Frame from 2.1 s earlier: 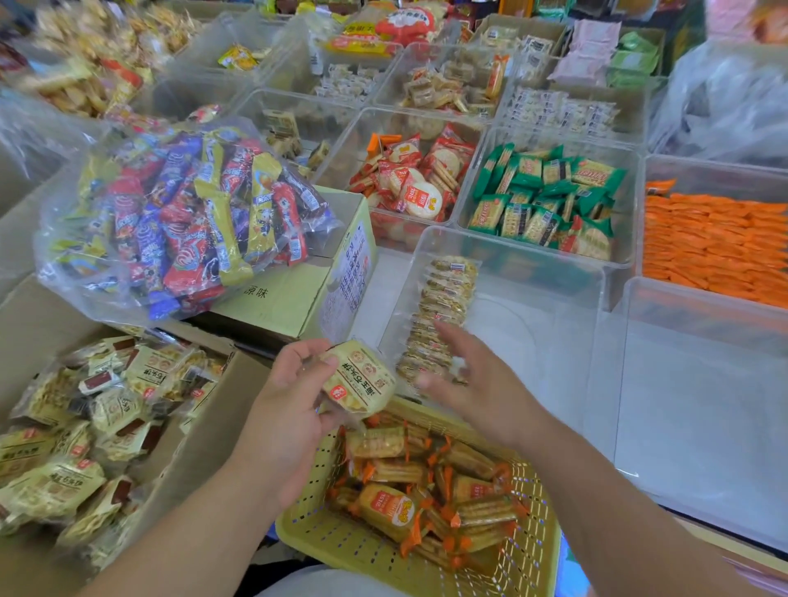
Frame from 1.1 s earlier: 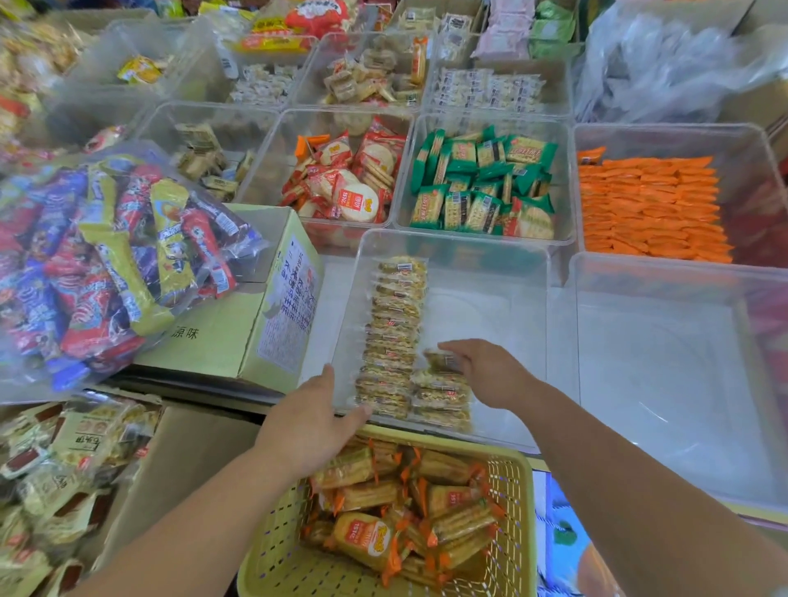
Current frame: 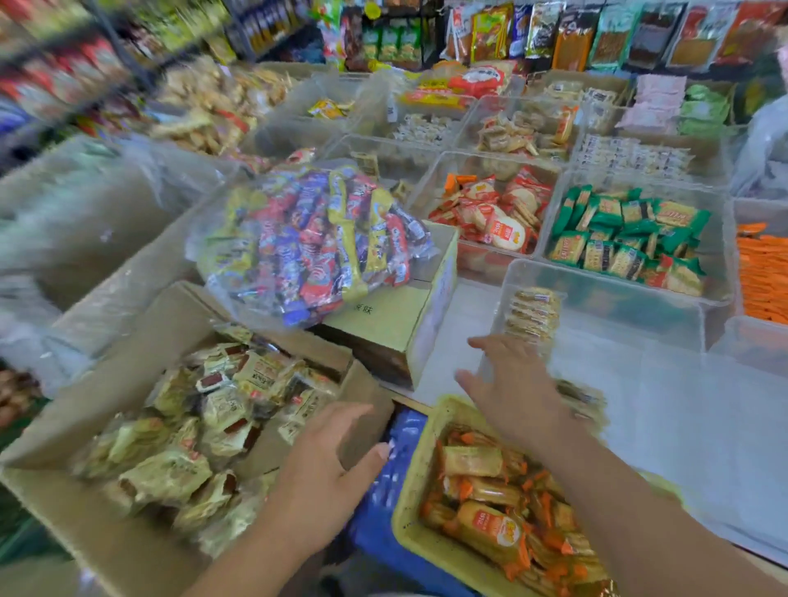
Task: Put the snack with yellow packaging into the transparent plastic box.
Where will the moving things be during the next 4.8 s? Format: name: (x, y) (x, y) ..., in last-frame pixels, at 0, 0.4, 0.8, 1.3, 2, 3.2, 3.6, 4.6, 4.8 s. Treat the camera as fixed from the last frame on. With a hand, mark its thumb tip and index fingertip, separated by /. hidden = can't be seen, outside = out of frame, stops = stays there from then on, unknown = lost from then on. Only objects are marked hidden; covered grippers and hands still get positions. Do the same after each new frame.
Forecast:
yellow snack packet: hidden hidden (206, 502) (206, 502) (200, 495) (224, 395) (374, 435) (652, 366) (616, 354)
yellow snack packet: hidden hidden hidden hidden (51, 437) (90, 444) (296, 458) (497, 395) (493, 394)
left hand: (381, 445)/(378, 407) (183, 475)/(180, 445) (187, 452)/(175, 448) (184, 483)/(186, 434) (64, 449)/(33, 403) (95, 460)/(70, 417) (310, 465)/(276, 423) (500, 397)/(484, 364) (500, 402)/(480, 368)
right hand: (457, 368)/(466, 340) (227, 498)/(262, 463) (237, 492)/(273, 475) (232, 489)/(278, 460) (177, 498)/(212, 459) (213, 394)/(214, 387) (405, 492)/(367, 423) (670, 350)/(676, 357) (624, 343)/(621, 338)

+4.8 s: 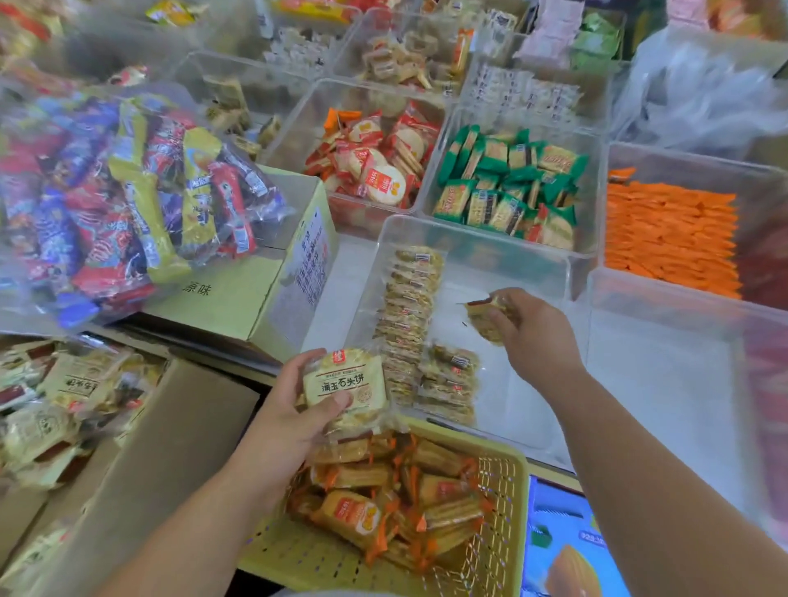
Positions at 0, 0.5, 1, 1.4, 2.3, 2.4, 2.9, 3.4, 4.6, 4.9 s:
yellow snack packet: (490, 316) (444, 341) (441, 345) (450, 344) (457, 345) stops
yellow snack packet: (343, 385) (339, 395) (343, 390) (342, 387) (402, 387) (407, 392) (405, 361) (351, 358) (350, 351) (355, 362)
yellow snack packet: hidden hidden hidden hidden (428, 416) (439, 412) (448, 414) (500, 299) (444, 332) (454, 330)
left hand: (348, 396)/(333, 354) (342, 403)/(326, 355) (349, 399)/(327, 351) (344, 396)/(320, 345) (433, 425)/(408, 372) (440, 443)/(419, 368) (414, 380)/(409, 346) (352, 363)/(360, 346) (348, 357)/(350, 338) (342, 357)/(346, 340)
right hand: (493, 307)/(492, 301) (445, 338)/(443, 327) (455, 346)/(441, 336) (454, 348)/(444, 327) (451, 375)/(451, 350) (453, 376)/(438, 360) (452, 394)/(465, 359) (520, 264)/(507, 250) (439, 323)/(446, 304) (447, 335)/(450, 304)

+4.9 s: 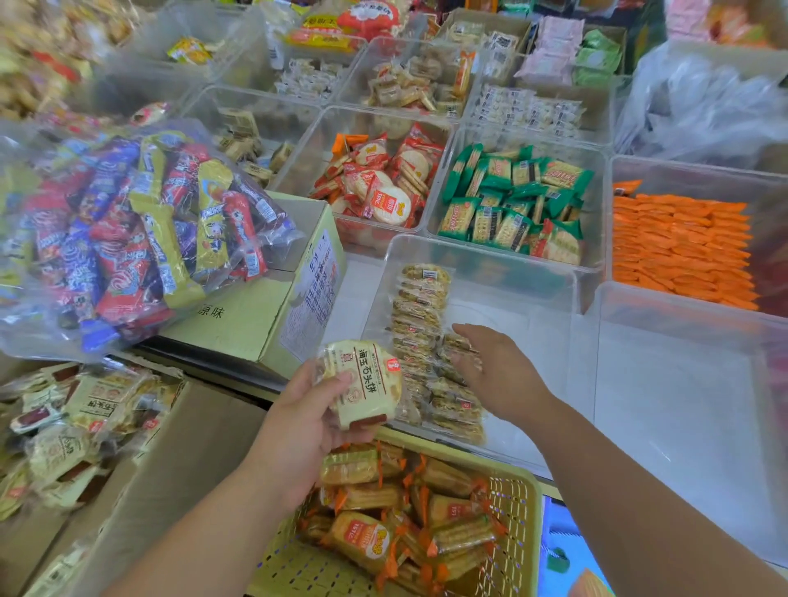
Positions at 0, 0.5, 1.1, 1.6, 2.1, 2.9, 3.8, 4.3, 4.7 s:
yellow snack packet: (361, 382) (447, 367) (463, 330) (451, 332) (457, 340) stops
left hand: (348, 378)/(351, 360) (378, 331)/(390, 342) (392, 387)/(351, 325) (391, 386)/(354, 324) (352, 431)/(333, 362) outside (27, 551)/(46, 458) outside/(36, 479) (16, 549)/(36, 484)
right hand: (453, 352)/(456, 321) (473, 386)/(460, 344) (471, 329)/(469, 329) (457, 328)/(456, 335) (412, 328)/(423, 308) outside/(47, 533) (15, 549)/(63, 523) (37, 554)/(76, 521) outside/(56, 560)

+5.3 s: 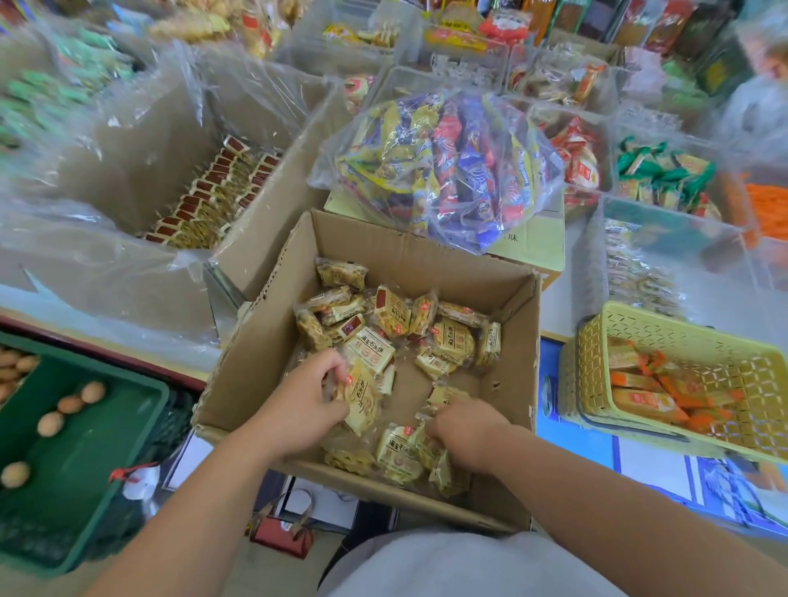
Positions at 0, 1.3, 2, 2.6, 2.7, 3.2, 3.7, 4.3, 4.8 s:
yellow snack packet: (437, 453) (711, 340) (698, 319) (720, 295) (729, 292) (712, 236) (641, 267) (660, 265) (660, 265)
yellow snack packet: (358, 396) (683, 328) (686, 326) (658, 303) (678, 291) (652, 286) (649, 281) (675, 261) (723, 279)
left hand: (344, 406)/(345, 384) (692, 324)/(679, 343) (702, 296)/(677, 311) (649, 289)/(654, 284) (672, 282)/(675, 276) (651, 286)/(652, 276) (647, 284)/(650, 274) (667, 233)/(667, 257) (719, 263)/(690, 282)
right hand: (457, 430)/(440, 430) (729, 318)/(704, 329) (711, 349)/(710, 306) (748, 283)/(727, 282) (755, 283)/(736, 280) (723, 238)/(714, 231) (646, 262)/(641, 262) (692, 282)/(671, 252) (754, 284)/(727, 259)

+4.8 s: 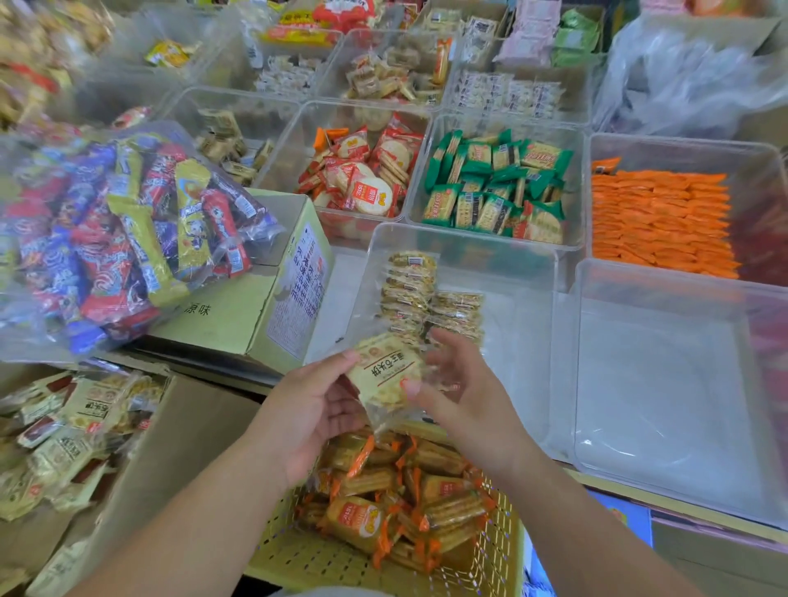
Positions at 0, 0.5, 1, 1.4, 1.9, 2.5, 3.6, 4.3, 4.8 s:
yellow snack packet: (387, 373) (454, 283) (448, 292) (445, 298) (457, 293) (457, 293) (457, 293) hidden hidden
yellow snack packet: (303, 462) (303, 462) (303, 462) (303, 462) (307, 441) (287, 440) (457, 281) (444, 281) (461, 275)
left hand: (359, 357)/(372, 368) (381, 344)/(345, 321) (391, 380)/(344, 326) (357, 363)/(342, 331) (309, 482)/(289, 439) (268, 443)/(255, 460) (380, 370)/(340, 314) (377, 368)/(339, 315) (131, 509)/(123, 467)
right hand: (402, 387)/(422, 333) (472, 296)/(464, 266) (456, 290)/(450, 284) (450, 290)/(452, 279) (386, 423)/(389, 388) (352, 445)/(355, 408) (458, 278)/(464, 269) (437, 277)/(457, 264) (163, 462)/(199, 416)

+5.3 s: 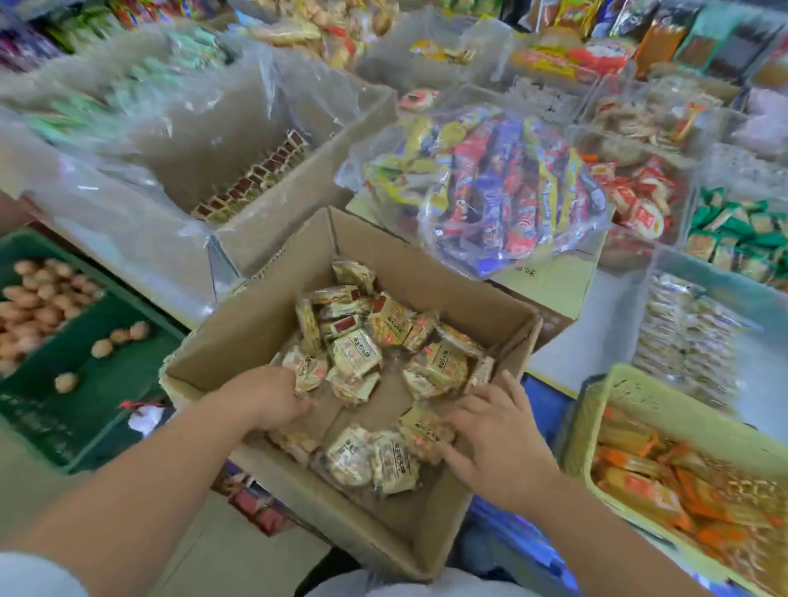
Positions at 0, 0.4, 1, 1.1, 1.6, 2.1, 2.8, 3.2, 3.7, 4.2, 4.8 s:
bunch of yellow snack packets: (293, 443) (298, 447) (375, 454) (385, 465) (401, 468) (394, 459) (395, 390) (597, 434) (751, 395) outside (729, 346)
yellow snack packet: (394, 463) (394, 463) (394, 463) hidden hidden hidden (425, 439) (667, 500) outside outside outside
left hand: (315, 397)/(291, 392) (305, 444)/(288, 431) (379, 454)/(370, 428) (387, 463)/(379, 444) (413, 466)/(396, 445) (403, 462)/(397, 434) (399, 394)/(411, 375) (533, 384)/(565, 385) (730, 407)/(688, 367) outside/(770, 322) (688, 344)/(701, 317)
right hand: (433, 441)/(438, 428) (437, 441)/(438, 423) (435, 436)/(439, 420) (432, 433)/(439, 420) (433, 433)/(438, 420) (436, 434)/(442, 419) (469, 399)/(464, 346) (607, 441)/(598, 389) outside/(737, 375) outside outside

